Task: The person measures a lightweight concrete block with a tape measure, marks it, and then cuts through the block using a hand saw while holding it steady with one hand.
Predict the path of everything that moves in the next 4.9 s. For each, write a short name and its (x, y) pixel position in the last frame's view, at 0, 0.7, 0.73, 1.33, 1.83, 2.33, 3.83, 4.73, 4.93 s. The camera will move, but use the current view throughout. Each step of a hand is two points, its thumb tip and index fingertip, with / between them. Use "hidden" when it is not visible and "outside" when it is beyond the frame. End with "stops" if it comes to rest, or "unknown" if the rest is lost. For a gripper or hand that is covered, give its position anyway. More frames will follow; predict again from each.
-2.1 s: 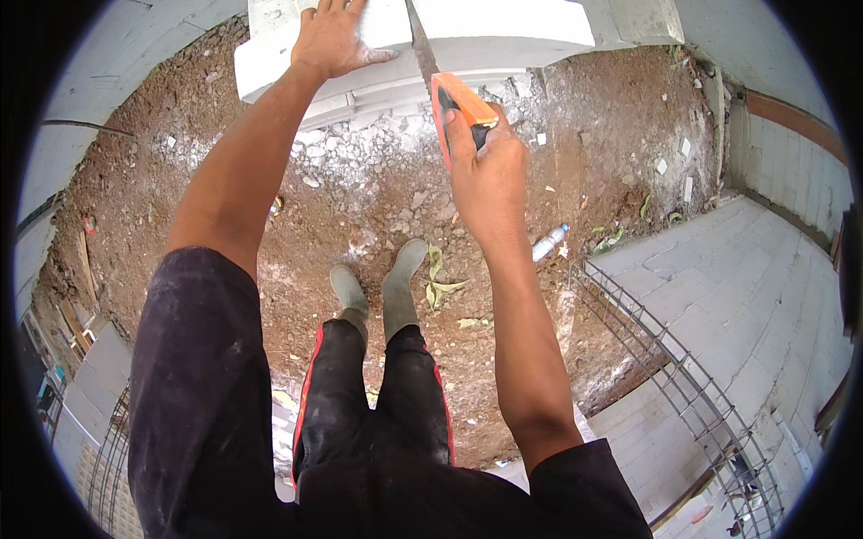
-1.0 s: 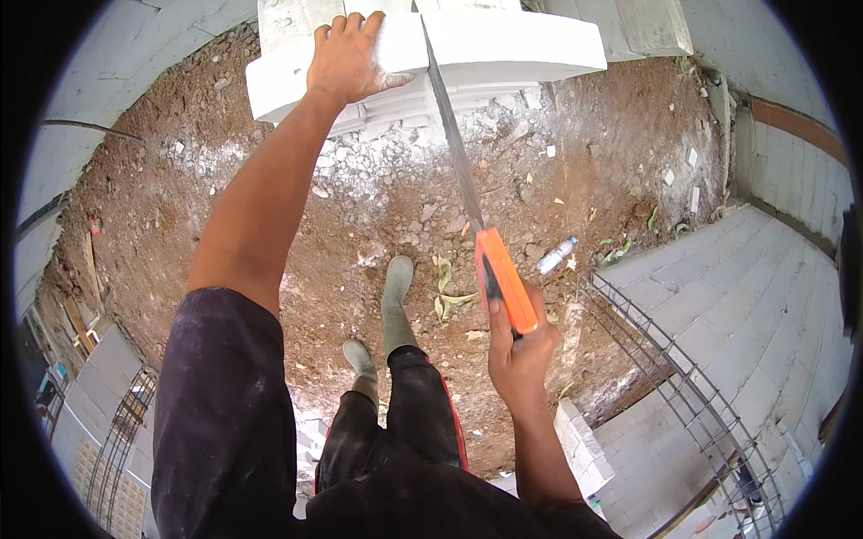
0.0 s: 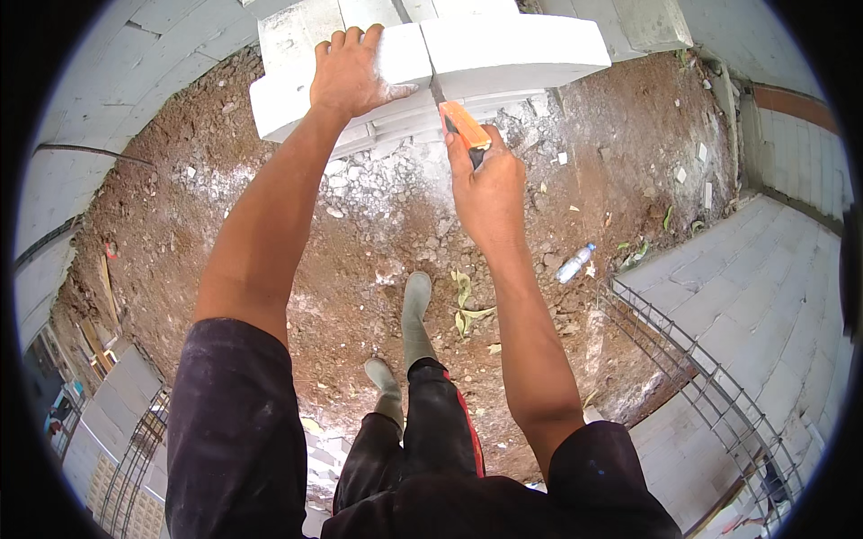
hand saw with orange handle: (442, 102) (472, 236) (465, 208) (449, 123) (440, 161) (450, 219) (445, 151) (437, 171) (432, 156)
left hand: (408, 85)/(375, 23) (398, 90)/(368, 29) (399, 91)/(369, 29) (415, 94)/(384, 33) (398, 85)/(363, 25) (390, 87)/(357, 27) (417, 84)/(378, 23) (398, 98)/(370, 34) (390, 100)/(363, 37)
right hand: (464, 168)/(474, 167) (493, 287)/(502, 261) (491, 281)/(500, 255) (463, 170)/(471, 167) (458, 213)/(464, 199) (469, 280)/(477, 263) (452, 201)/(463, 183) (452, 232)/(462, 212) (446, 217)/(460, 194)

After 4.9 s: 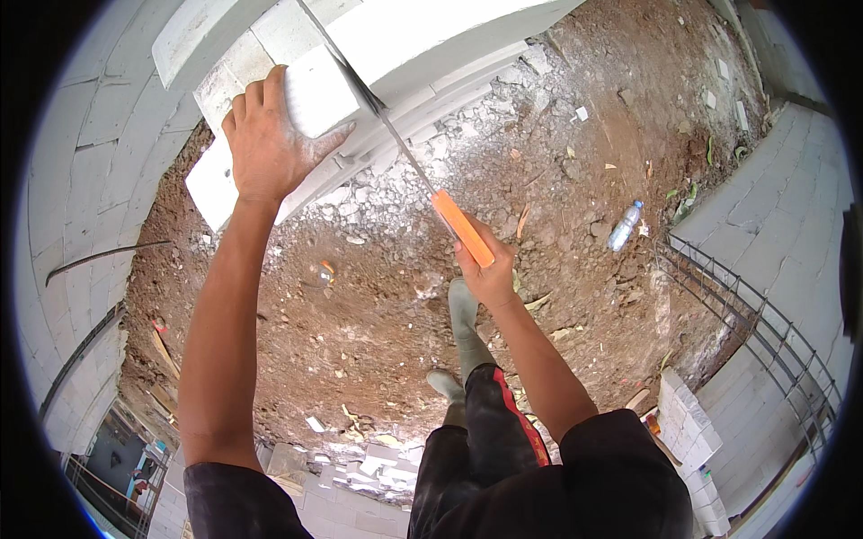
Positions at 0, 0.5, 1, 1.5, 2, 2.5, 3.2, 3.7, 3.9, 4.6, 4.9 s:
hand saw with orange handle: (421, 175) (416, 166) (405, 142) (414, 132) stops
large white concrete block section: (276, 141) (271, 143) (276, 146) (266, 125) (280, 106) (300, 118) stops
small white concrete block: hidden hidden hidden hidden (380, 455) (380, 455) (380, 455) (380, 455) (380, 455) (372, 483) (342, 511)
left hand: (346, 129)/(285, 72) (340, 133)/(277, 76) (345, 135)/(282, 80) (327, 110)/(264, 56) (336, 76)/(254, 17) (350, 419)/(357, 379) (370, 486)/(388, 470) (393, 479)/(423, 471) (408, 479)/(432, 472) (408, 484)/(421, 480) (383, 510)/(390, 509)
right hand: (457, 241)/(467, 210) (452, 233)/(457, 202) (427, 192)/(431, 163) (473, 301)/(513, 270) (353, 488)/(359, 491) (279, 462)/(283, 456) (269, 463)/(264, 456) (354, 488)/(347, 486) (374, 472)/(369, 477) (362, 488)/(366, 473) (334, 510)/(344, 503)

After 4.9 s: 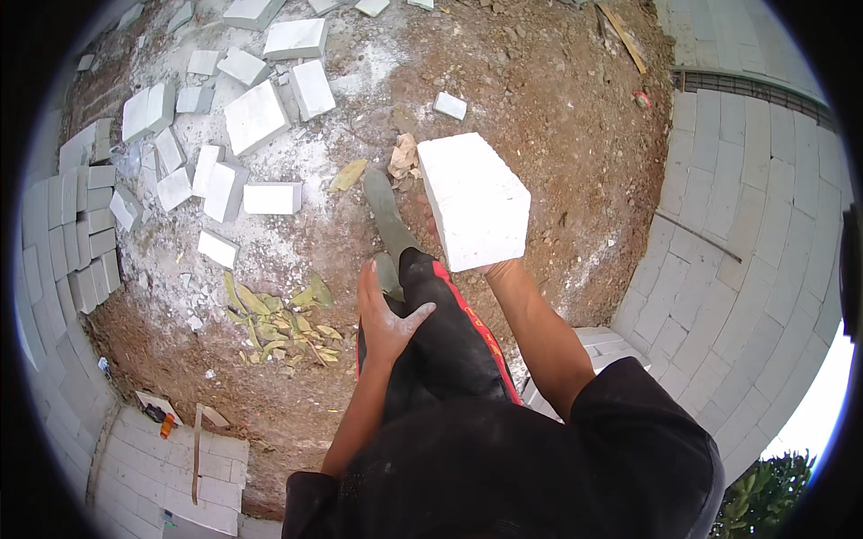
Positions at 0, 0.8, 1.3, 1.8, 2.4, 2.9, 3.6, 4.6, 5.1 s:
small white concrete block: (473, 201) (593, 395) (581, 371) (576, 305) (552, 286) (560, 298) stops
orange and black tape measure: (536, 301) (536, 301) (536, 301) (536, 301) (529, 309) (552, 327) (560, 323) (562, 311) (562, 313)
left hand: (429, 305)/(372, 265) (594, 412)/(588, 374) (599, 369)/(587, 346) (592, 298)/(582, 286) (566, 279)/(559, 273) (566, 316)/(555, 310) (562, 319)/(559, 314) (562, 277)/(561, 271) (561, 279)/(559, 276)
right hand: (486, 184)/(449, 176) (588, 411)/(573, 386) (537, 425)/(529, 421) (526, 364)/(527, 362) (523, 311)/(533, 307) (546, 330)/(560, 327) (562, 323)/(564, 319) (557, 309)/(566, 306) (557, 310)/(567, 308)

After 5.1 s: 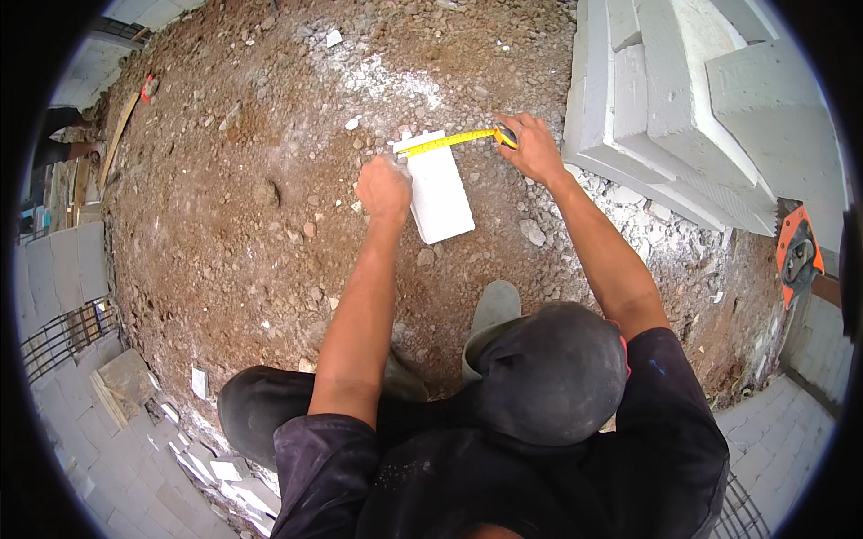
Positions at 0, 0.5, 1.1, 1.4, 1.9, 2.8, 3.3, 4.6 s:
hand saw with orange handle: (796, 243) (796, 243) (796, 243) (796, 243) (796, 243) (796, 243) (796, 243) (742, 308)
small white concrete block: (437, 187) (435, 174) (435, 169) (432, 171) (427, 182) stops
orange and black tape measure: (507, 136) (525, 176) hidden hidden hidden hidden (587, 279) (587, 279)
left hand: (397, 166)/(393, 169) (456, 179)/(409, 177) (478, 185)/(410, 167) (484, 188)/(415, 161) (491, 190)/(418, 162) (435, 170)/(410, 177) (431, 174)/(415, 179) (413, 168)/(420, 178)
right hand: (503, 149)/(498, 117) (509, 188)/(529, 153) (510, 215)/(523, 181) (505, 216)/(516, 182) (507, 223)/(512, 188) (532, 271)/(545, 243) (607, 251)/(615, 236) (716, 389)/(712, 389)

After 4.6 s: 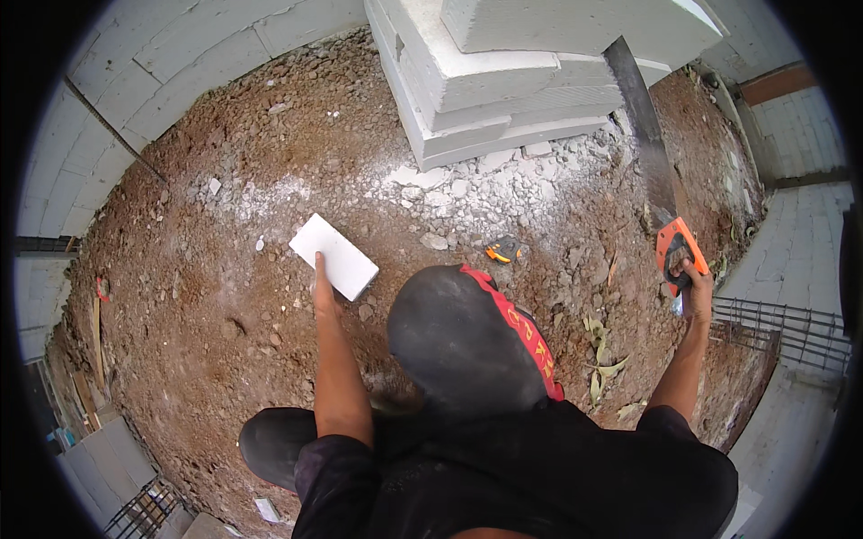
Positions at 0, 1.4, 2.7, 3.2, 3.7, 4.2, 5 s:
hand saw with orange handle: (657, 175) (597, 256) (605, 229) (676, 273) stops
large white concrete block section: (539, 24) outside hidden outside stops
small white concrete block: (334, 256) (332, 259) (338, 191) (464, 21) (494, 13) outside outside
orange and black tape measure: (504, 251) (504, 251) (504, 251) (490, 253) (533, 219) (601, 17) outside
left hand: (319, 253)/(333, 256) (336, 248)/(313, 268) (319, 177)/(332, 183) outside/(417, 17) (511, 63)/outside (588, 54)/outside outside
right hand: (685, 258)/(684, 262) outside (568, 299)/(580, 281) (484, 278)/(479, 243) (527, 209)/(525, 206) (629, 30)/(599, 21) outside

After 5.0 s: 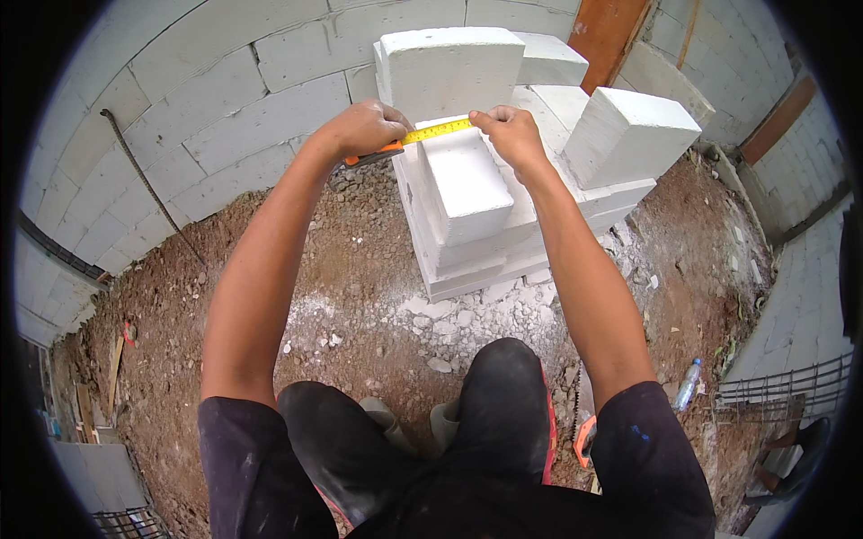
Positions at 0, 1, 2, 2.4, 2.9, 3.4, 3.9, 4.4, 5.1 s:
small white concrete block: (462, 178) (462, 178) (462, 178) (462, 178) (462, 178) (462, 178) (503, 116) (523, 151) (527, 149)
orange and black tape measure: (375, 150) (383, 137) (384, 136) (381, 139) (318, 315) hidden hidden hidden hidden
left hand: (407, 134)/(400, 137) (408, 132)/(399, 133) (404, 133)/(394, 131) (408, 135)/(391, 133) (342, 325)/(322, 305) (361, 224)/(360, 225) (482, 111)/(444, 72) (506, 90)/(467, 61) (534, 100)/(511, 80)
right hand: (471, 117)/(482, 132) (482, 124)/(475, 122) (474, 119)/(469, 119) (469, 120)/(472, 120) (550, 359)/(554, 353) (553, 233)/(553, 222) (499, 132)/(526, 115) (525, 229)/(552, 197) (576, 350)/(608, 332)

